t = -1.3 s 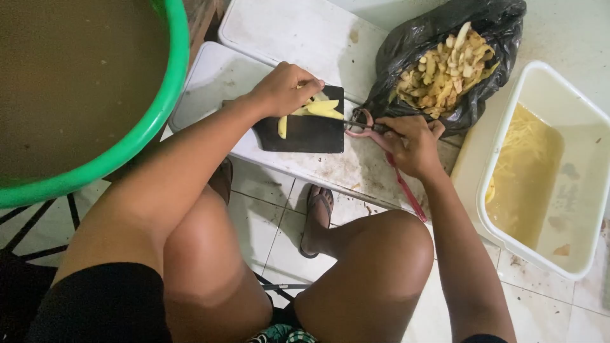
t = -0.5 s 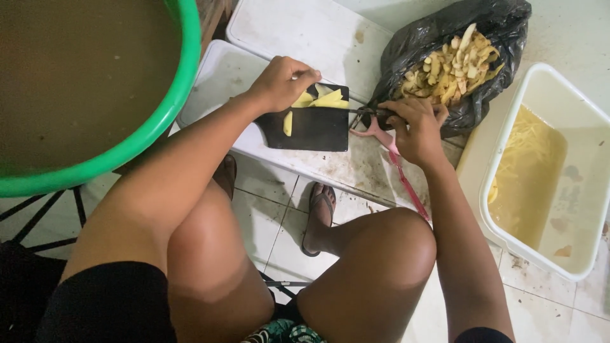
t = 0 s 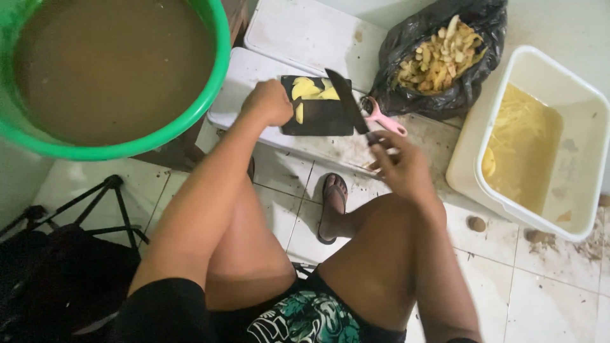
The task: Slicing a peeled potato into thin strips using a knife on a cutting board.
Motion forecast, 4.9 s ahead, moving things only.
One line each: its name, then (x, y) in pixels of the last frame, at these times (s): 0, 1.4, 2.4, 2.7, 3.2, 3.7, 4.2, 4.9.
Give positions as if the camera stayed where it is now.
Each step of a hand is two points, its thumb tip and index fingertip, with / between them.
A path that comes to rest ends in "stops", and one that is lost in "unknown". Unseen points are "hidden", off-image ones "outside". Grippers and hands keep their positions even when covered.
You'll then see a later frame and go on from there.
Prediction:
black-handled kitchen knife: (355, 116) (307, 155) (305, 154) (304, 154) (306, 156) (305, 153) (303, 154) (308, 155)
potato slice: (299, 113) (300, 130) stops
left hand: (287, 108)/(286, 111) (292, 130)/(288, 128) (294, 124)/(289, 124) (294, 124)/(289, 124) stops
right hand: (374, 149)/(373, 134) (309, 190)/(313, 173) (308, 189)/(309, 172) (308, 188)/(308, 172) (311, 193)/(311, 178) (306, 187)/(308, 171) (304, 187)/(305, 171) (310, 188)/(311, 171)

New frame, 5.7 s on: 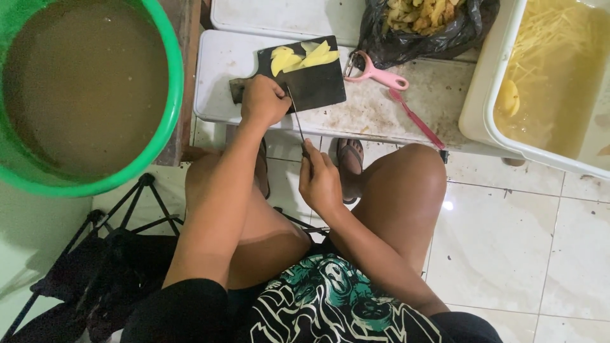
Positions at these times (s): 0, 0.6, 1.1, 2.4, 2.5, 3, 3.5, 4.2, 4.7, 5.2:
black-handled kitchen knife: (299, 126) (300, 125) (298, 125) (299, 128) (299, 128) (302, 129) (326, 127) (331, 129) (332, 122) (337, 118)
potato slice: (289, 98) (289, 98) (288, 97) hidden hidden (290, 96) (311, 92) (323, 88) stops
left hand: (285, 98)/(283, 95) (283, 99)/(282, 95) (283, 100)/(281, 94) (280, 99)/(280, 97) (282, 99)/(279, 97) (274, 93)/(274, 89) (291, 86)/(295, 84) (327, 111)/(319, 95) (299, 71)/(295, 62) (302, 68)/(302, 63)
right hand: (307, 160)/(305, 143) (309, 163)/(308, 146) (307, 162)/(306, 145) (308, 164)/(306, 149) (309, 165)/(308, 149) (314, 165)/(312, 149) (329, 157)/(329, 140) (335, 157)/(332, 140) (337, 151)/(339, 133) (343, 149)/(345, 130)

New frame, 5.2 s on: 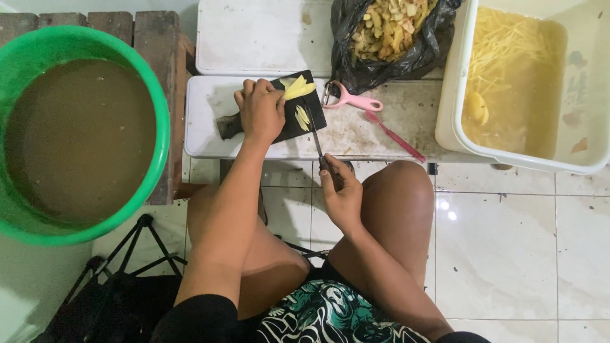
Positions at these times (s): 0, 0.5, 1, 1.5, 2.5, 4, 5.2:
black-handled kitchen knife: (317, 144) (309, 148) (298, 157) (297, 157) (291, 158) stops
potato slice: hidden (267, 104) (275, 121) (274, 125) (274, 124) hidden (272, 125)
left hand: (282, 101)/(282, 97) (274, 107)/(275, 107) (270, 122)/(273, 120) (271, 128)/(271, 125) (273, 127)/(270, 127) (271, 126)/(270, 125) (265, 126)/(263, 125)
right hand: (327, 172)/(327, 154) (322, 175)/(320, 159) (312, 185)/(309, 169) (311, 183)/(308, 167) (303, 185)/(300, 168) stops

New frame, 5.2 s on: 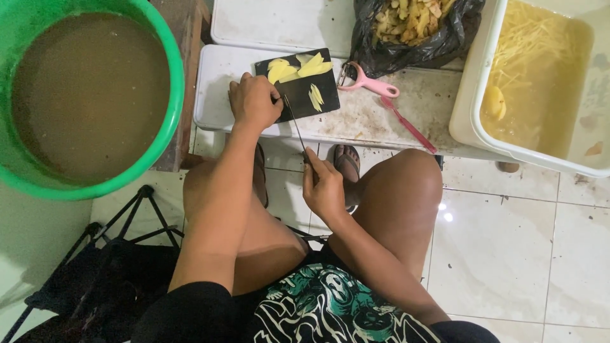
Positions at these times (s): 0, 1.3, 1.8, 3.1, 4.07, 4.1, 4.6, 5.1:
black-handled kitchen knife: (298, 132) (320, 133) (321, 135) (333, 123) (307, 134) (307, 134) (304, 134) (302, 133)
potato slice: (285, 101) (310, 98) (312, 97) hidden hidden hidden hidden hidden
left hand: (278, 101)/(276, 100) (285, 99)/(293, 97) (305, 109)/(307, 102) (306, 69)/(305, 71) (287, 106)/(285, 105) (286, 106)/(284, 105) (285, 107)/(287, 103) (286, 105)/(283, 107)
right hand: (311, 167)/(309, 151) (325, 164)/(324, 148) (325, 164)/(323, 148) (335, 156)/(338, 136) (319, 163)/(317, 147) (319, 163)/(317, 147) (313, 161)/(312, 144) (310, 161)/(309, 144)

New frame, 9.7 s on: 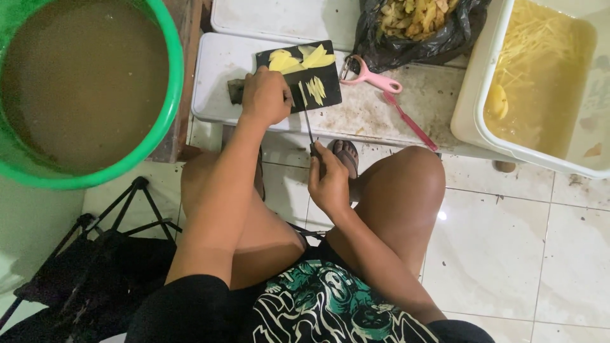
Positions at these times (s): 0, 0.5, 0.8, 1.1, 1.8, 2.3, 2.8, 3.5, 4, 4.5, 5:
black-handled kitchen knife: (309, 127) (300, 126) (299, 126) (302, 126) (309, 125) (319, 120) (313, 121) (301, 130) (306, 130) (300, 129) (299, 130)
potato slice: (292, 99) hidden hidden hidden (304, 94) stops
potato slice: hidden hidden hidden hidden hidden (282, 55) (269, 56) (284, 101) stops
left hand: (289, 98)/(288, 101) (282, 94)/(282, 94) (282, 92)/(283, 93) (284, 92)/(283, 91) (269, 75)/(269, 67) (276, 65)/(282, 55) (253, 65)/(261, 69) (285, 107)/(284, 97) (283, 107)/(283, 102) (284, 102)/(282, 103) (286, 100)/(282, 104)
right hand: (315, 158)/(317, 143) (308, 158)/(308, 143) (307, 159)/(307, 143) (313, 158)/(311, 142) (318, 156)/(317, 140) (326, 150)/(327, 134) (321, 154)/(321, 138) (311, 161)/(310, 144) (314, 160)/(315, 143) (308, 160)/(308, 143) (307, 160)/(307, 143)

